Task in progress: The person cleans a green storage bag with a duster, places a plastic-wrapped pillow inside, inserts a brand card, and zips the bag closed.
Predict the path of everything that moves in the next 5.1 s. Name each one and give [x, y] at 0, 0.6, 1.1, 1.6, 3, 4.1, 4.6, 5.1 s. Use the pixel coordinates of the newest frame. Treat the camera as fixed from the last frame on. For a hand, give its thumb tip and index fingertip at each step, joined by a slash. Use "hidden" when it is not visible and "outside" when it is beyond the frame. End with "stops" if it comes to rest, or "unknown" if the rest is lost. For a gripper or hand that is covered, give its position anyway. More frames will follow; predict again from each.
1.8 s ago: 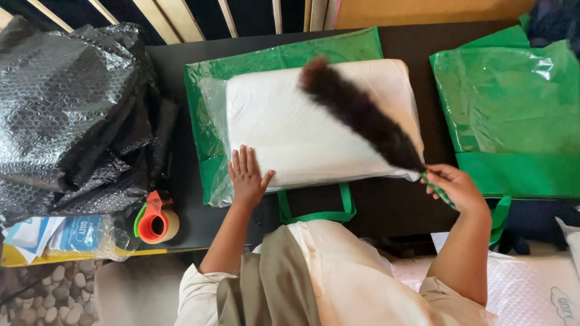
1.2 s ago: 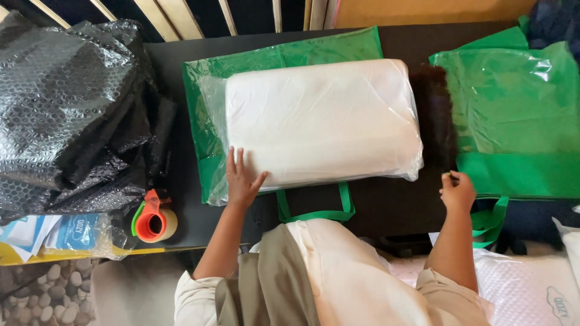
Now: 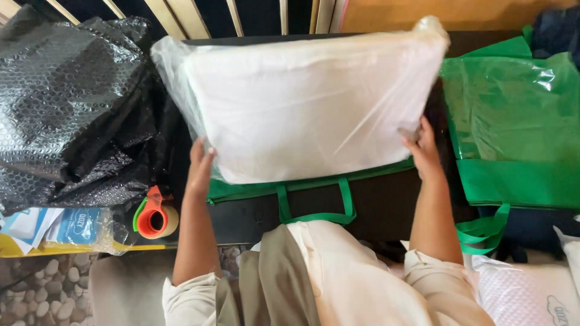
dark feather duster with green handle: hidden [433, 141] [432, 139] [456, 122] [304, 88] [328, 130] [308, 171] [329, 116]
plastic-wrapped white pillow: [314, 109] [309, 107] [312, 131] stops
left hand: [203, 147]/[201, 139] [239, 163]/[220, 158] [238, 187]/[217, 180] [242, 183]/[218, 165] [253, 184]/[229, 163] stops
right hand: [404, 133]/[422, 113] [385, 151]/[403, 146] [426, 189]/[444, 184] [449, 175]/[446, 177] [342, 140]/[344, 128] [387, 169]/[382, 160] [382, 185]/[372, 176] [394, 164]/[391, 150]

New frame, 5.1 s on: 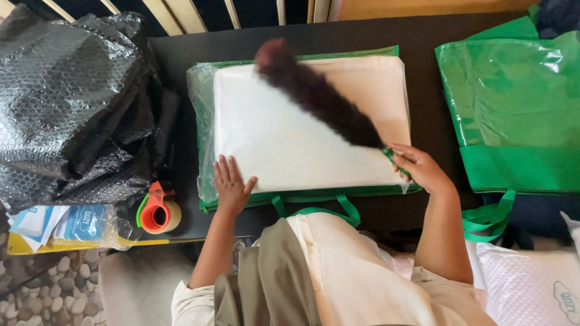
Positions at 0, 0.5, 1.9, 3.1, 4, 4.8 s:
dark feather duster with green handle: [330, 107] [372, 89] [415, 120] [440, 126] stops
plastic-wrapped white pillow: [311, 123] [311, 123] [311, 123] [315, 126] [309, 136] [327, 113]
green storage bag with clear window: [303, 127] [303, 127] [303, 127] [303, 127] [303, 127] [301, 148]
left hand: [256, 179]/[231, 157] [256, 178]/[231, 157] [254, 180]/[230, 160] [228, 179]/[213, 172] [232, 163]/[216, 165] [261, 225]/[274, 188]
right hand: [397, 153]/[394, 140] [410, 151]/[409, 141] [454, 180]/[449, 172] [422, 159]/[420, 163] [377, 157]/[404, 144] [349, 131]/[377, 142]

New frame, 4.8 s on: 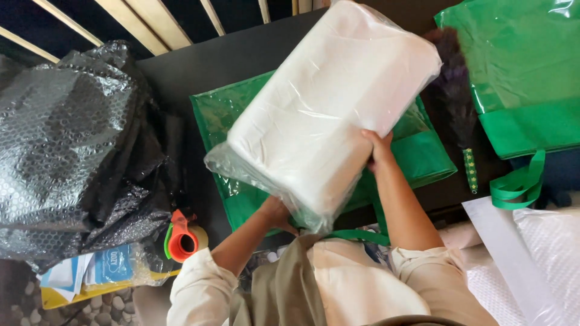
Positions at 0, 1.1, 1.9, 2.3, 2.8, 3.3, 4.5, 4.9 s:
plastic-wrapped white pillow: [333, 110] [424, 161] [397, 168] [362, 167] [341, 146] [340, 143] [330, 117] [327, 112]
green storage bag with clear window: [317, 154] [282, 86] [289, 89] [275, 102] [274, 99] [276, 98] [277, 87] [282, 89]
left hand: [289, 237]/[294, 196] [317, 120]/[313, 119] [281, 101]/[315, 115] [287, 128]/[301, 151] [283, 167]/[284, 151] [257, 188]/[242, 177] [275, 183]/[257, 170] [286, 185]/[259, 186]
right hand: [360, 125]/[389, 129] [474, 200]/[468, 189] [445, 204]/[441, 194] [408, 184]/[401, 163] [391, 154]/[394, 132] [286, 246]/[270, 224] [267, 164]/[264, 153] [358, 99]/[359, 96]

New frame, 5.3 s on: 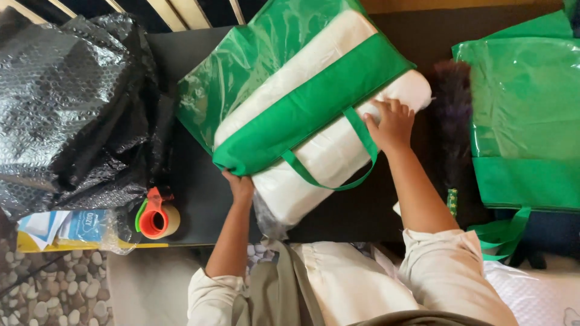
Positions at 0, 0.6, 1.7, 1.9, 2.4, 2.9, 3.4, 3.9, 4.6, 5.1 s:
plastic-wrapped white pillow: [317, 120] [310, 168] [316, 173] [318, 160] [314, 127] [315, 118] [308, 120] stops
green storage bag with clear window: [290, 83] [304, 103] [311, 140] [312, 132] [310, 121] [311, 118] [308, 124] [311, 135] [310, 140] [310, 140]
left hand: [247, 178]/[230, 166] [206, 171]/[203, 165] [230, 243]/[215, 216] [230, 222]/[218, 205] [218, 189]/[209, 194] [221, 182]/[220, 179] [213, 183]/[208, 188] [207, 216]/[201, 203] [265, 213]/[268, 178] [84, 238]/[86, 236]
right hand: [366, 117]/[373, 104] [416, 172]/[417, 148] [406, 240]/[424, 197] [403, 211]/[421, 195] [405, 175]/[434, 165] [405, 159]/[417, 164] [405, 176]/[418, 175] [431, 206]/[425, 184] [306, 174]/[303, 148] [312, 166]/[313, 141]

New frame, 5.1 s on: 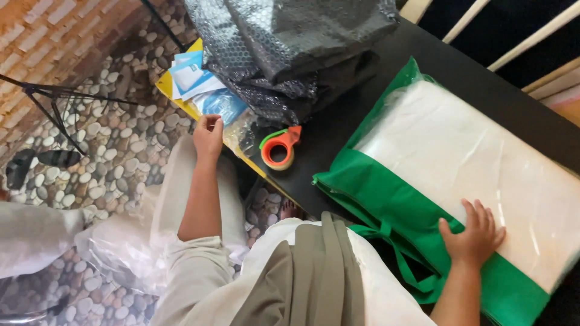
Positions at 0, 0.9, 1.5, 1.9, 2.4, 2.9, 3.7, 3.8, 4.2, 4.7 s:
green storage bag with clear window: [453, 204] [453, 204] [453, 204] [453, 204] [435, 177] [475, 194] [456, 190] [453, 187] [444, 185] [446, 185]
blue and white brand card: [188, 74] [195, 88] [306, 184] [471, 281] outside [422, 284] [475, 181] [481, 174] [490, 173] [490, 173]
left hand: [222, 121]/[223, 120] [206, 104]/[205, 103] [290, 184]/[292, 187] [454, 277]/[464, 283] [361, 224]/[365, 222] [461, 190]/[453, 197] [413, 249]/[408, 247] [409, 245]/[404, 244] [362, 193]/[370, 187] [327, 167]/[327, 171]
right hand: [442, 219]/[463, 202] [447, 218]/[464, 200] [437, 201]/[429, 188] [445, 278]/[446, 264] outside [436, 292]/[436, 294] [431, 213]/[460, 219] [438, 204]/[474, 210] [444, 213]/[468, 211] [348, 206]/[337, 202]

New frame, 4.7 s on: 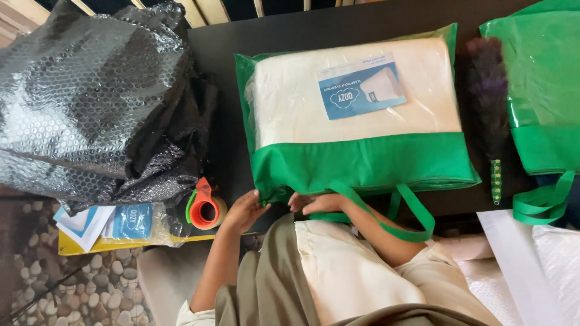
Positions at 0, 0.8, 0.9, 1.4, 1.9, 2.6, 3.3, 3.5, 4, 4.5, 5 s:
dark feather duster with green handle: [491, 116] [491, 116] [491, 116] [491, 116] [491, 116] [494, 106] [344, 72] [339, 61] [341, 57] [342, 53] [381, 82]
left hand: [258, 188]/[264, 189] [261, 198]/[259, 200] [262, 198]/[260, 200] [243, 191]/[242, 194] [238, 194]/[239, 196] [323, 171]/[303, 142] [323, 173]/[302, 145] [323, 174]/[302, 146] [324, 175]/[295, 146] [322, 176]/[270, 155] [321, 163]/[283, 135]
right hand: [301, 200]/[291, 204] [260, 206]/[267, 193] [262, 205]/[264, 200] [331, 199]/[336, 201] [480, 184]/[482, 188] [492, 163]/[501, 156] [405, 102]/[397, 93] [402, 93]/[398, 77] [389, 93]/[386, 79] [386, 97]/[386, 84] [444, 119]/[438, 110]

